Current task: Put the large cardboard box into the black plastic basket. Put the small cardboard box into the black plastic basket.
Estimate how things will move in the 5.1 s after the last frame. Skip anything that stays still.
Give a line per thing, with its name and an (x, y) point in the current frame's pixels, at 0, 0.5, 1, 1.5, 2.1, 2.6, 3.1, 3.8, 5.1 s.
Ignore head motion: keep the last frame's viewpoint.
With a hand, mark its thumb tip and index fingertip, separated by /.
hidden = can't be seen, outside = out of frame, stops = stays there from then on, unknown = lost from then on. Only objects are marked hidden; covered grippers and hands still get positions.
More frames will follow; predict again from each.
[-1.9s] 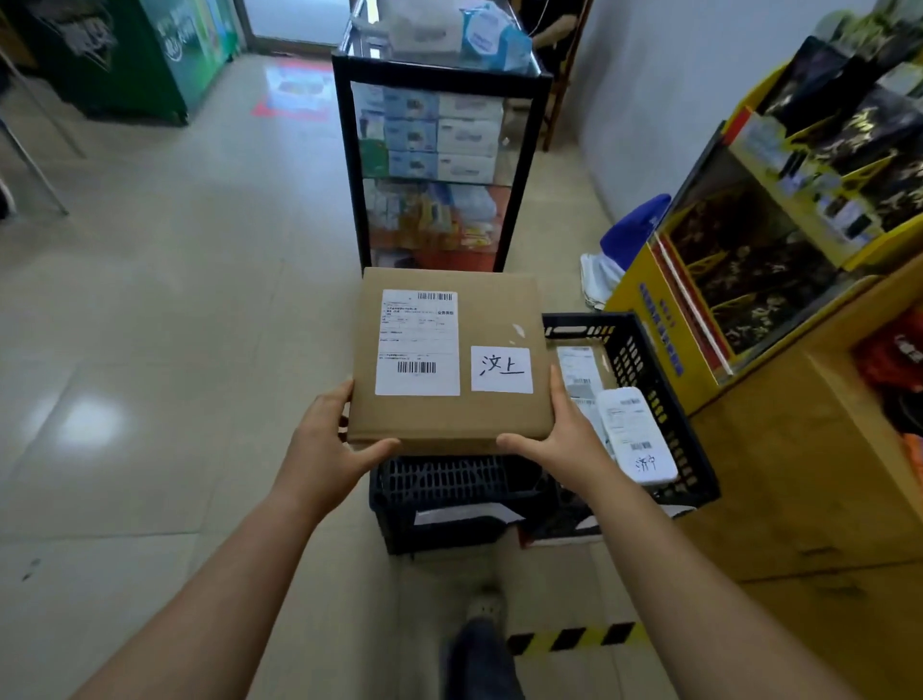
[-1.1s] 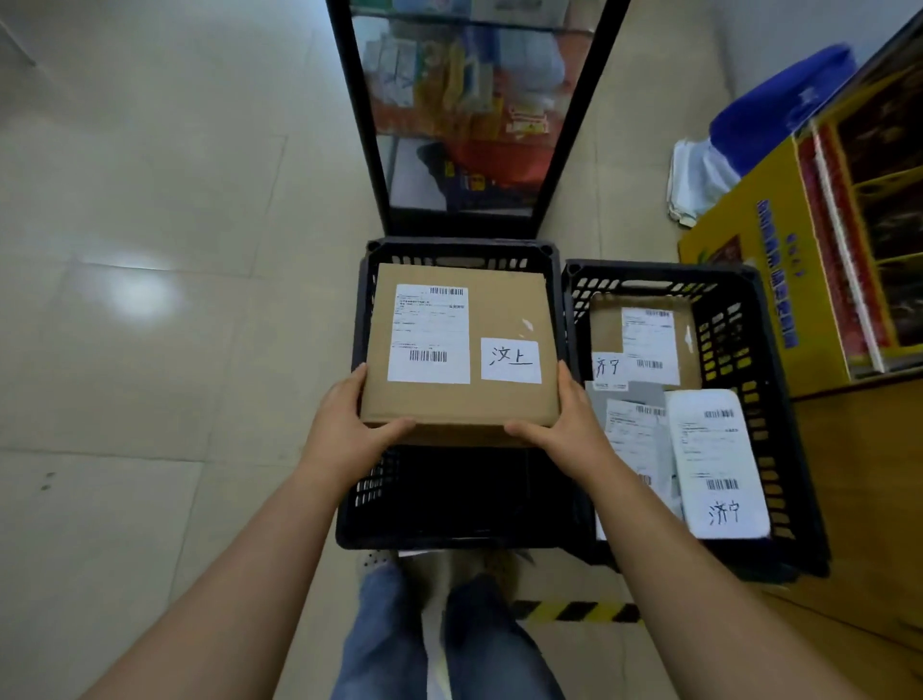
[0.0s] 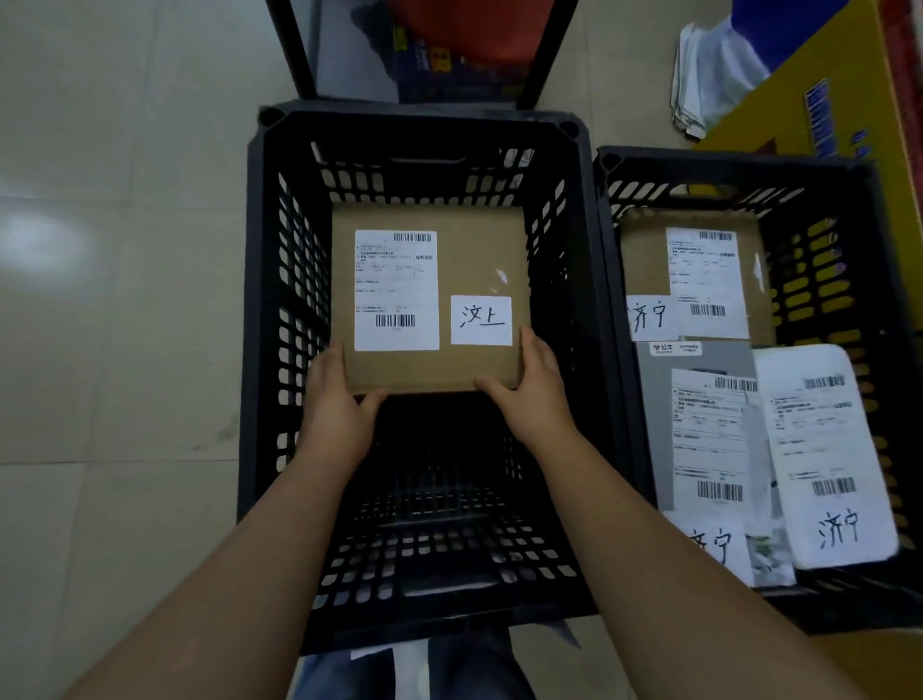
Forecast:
left hand: (381, 386)/(336, 335) (382, 362)/(331, 315) (385, 362)/(332, 317) (396, 347)/(354, 264) unknown
right hand: (479, 377)/(524, 322) (471, 357)/(519, 300) (469, 359)/(514, 303) (499, 361)/(533, 287) unknown

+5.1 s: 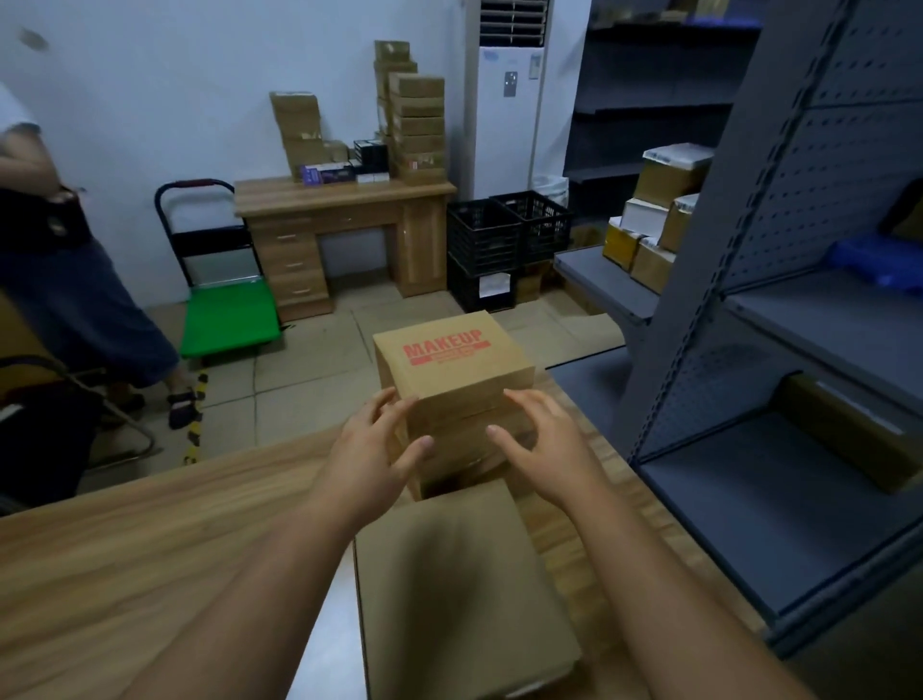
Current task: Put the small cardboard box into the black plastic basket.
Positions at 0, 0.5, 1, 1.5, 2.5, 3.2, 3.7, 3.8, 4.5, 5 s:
small cardboard box with MAKEUP print and white labels: (453, 375) (450, 367) (370, 392) (297, 478) (368, 514) (408, 515) (417, 516) (419, 522) (432, 550) (413, 562)
left hand: (428, 438)/(411, 388) (424, 410)/(408, 369) (326, 442)/(310, 400) (217, 549)/(208, 492) (344, 571)/(292, 488) (371, 582)/(327, 525) (371, 577)/(339, 522) (377, 580)/(347, 542) (381, 575)/(361, 523) (371, 575)/(344, 524)
right hand: (491, 423)/(505, 384) (482, 386)/(495, 348) (403, 419)/(416, 381) (321, 531)/(349, 490) (383, 520)/(397, 481) (466, 502)/(482, 485) (449, 564)/(475, 487) (448, 584)/(461, 513) (476, 528)/(499, 498) (441, 573)/(463, 526)

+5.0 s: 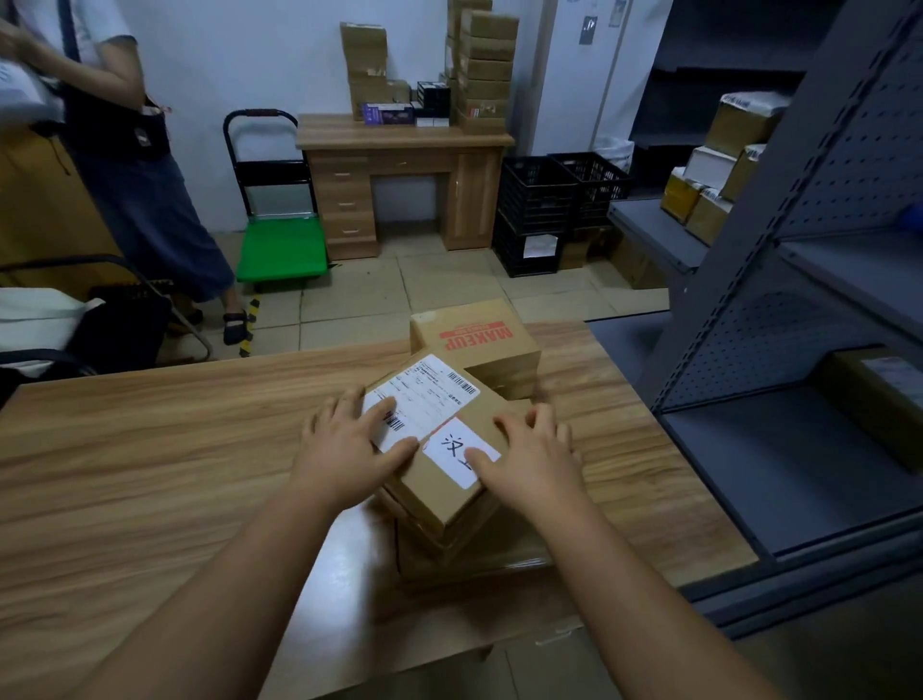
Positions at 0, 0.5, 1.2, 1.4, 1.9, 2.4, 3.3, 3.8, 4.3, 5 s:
small cardboard box with MAKEUP print and white labels: (444, 445) (470, 436) (442, 215) (422, 198) (64, 164) hidden hidden hidden hidden hidden
left hand: (412, 436)/(391, 399) (429, 485)/(402, 415) (371, 341)/(283, 203) (354, 338)/(252, 183) (11, 368)/outside unknown
right hand: (471, 445)/(493, 417) (510, 476)/(529, 437) (495, 333)/(551, 227) (482, 327)/(539, 212) (200, 331)/(294, 160) outside unknown

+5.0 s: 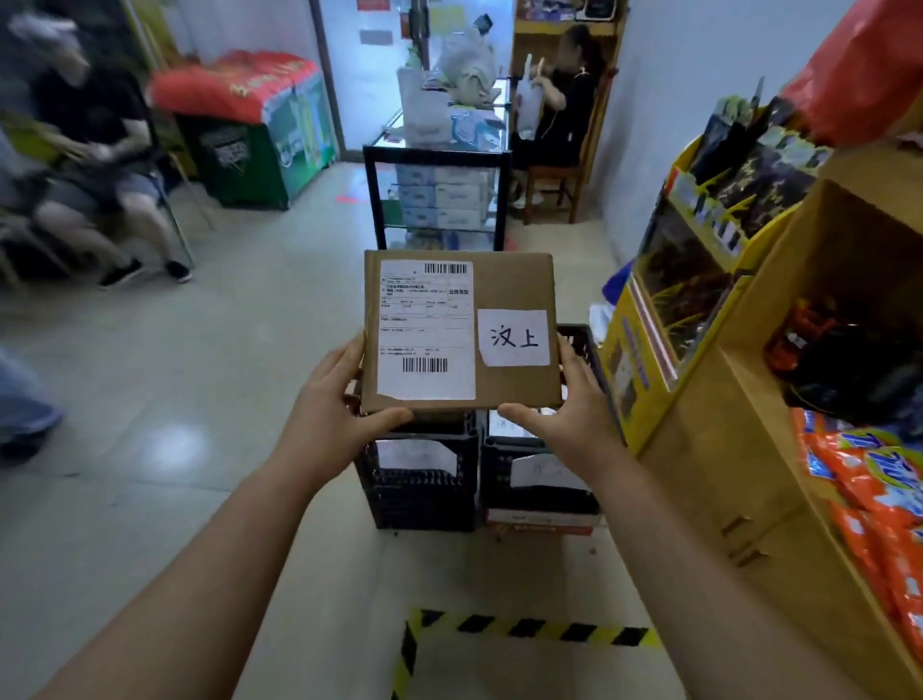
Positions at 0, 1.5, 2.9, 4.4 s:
small cardboard box with MAKEUP print and white labels: (460, 332) (394, 275) (416, 402) (419, 435)
left hand: (404, 414)/(368, 322) (363, 312)/(349, 276) (393, 412)/(387, 392) (397, 438)/(392, 414)
right hand: (498, 404)/(543, 330) (414, 302)/(449, 279) (425, 414)/(439, 397) (428, 441)/(444, 416)

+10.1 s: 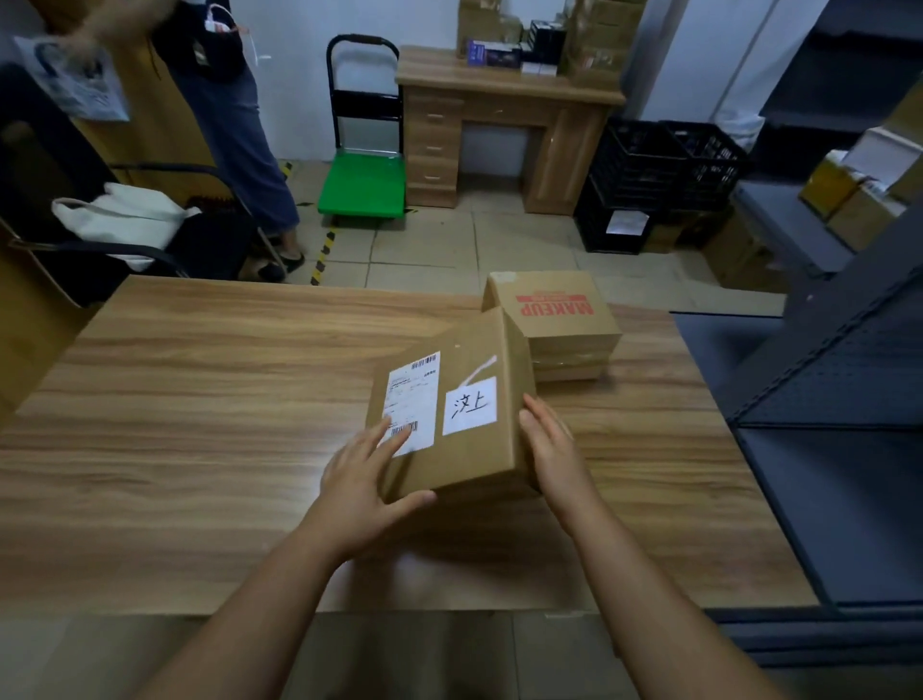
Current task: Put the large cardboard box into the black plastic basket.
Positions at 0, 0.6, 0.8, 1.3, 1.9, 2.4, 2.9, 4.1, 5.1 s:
large flat cardboard box with white labels and a torn streak: (450, 411) (424, 428) (426, 427) (401, 438) (372, 177) (405, 66) (427, 33) hidden hidden
left hand: (431, 494)/(409, 422) (401, 500)/(374, 448) (377, 498)/(336, 429) (350, 523)/(315, 445) (288, 309)/(203, 183) (299, 226)/(185, 63) (338, 191)/(219, 22) unknown
right hand: (516, 418)/(525, 396) (475, 485)/(497, 437) (478, 489)/(517, 434) (441, 522)/(467, 448) (419, 317)/(510, 205) (448, 245)/(579, 92) (489, 205)/(608, 55) unknown

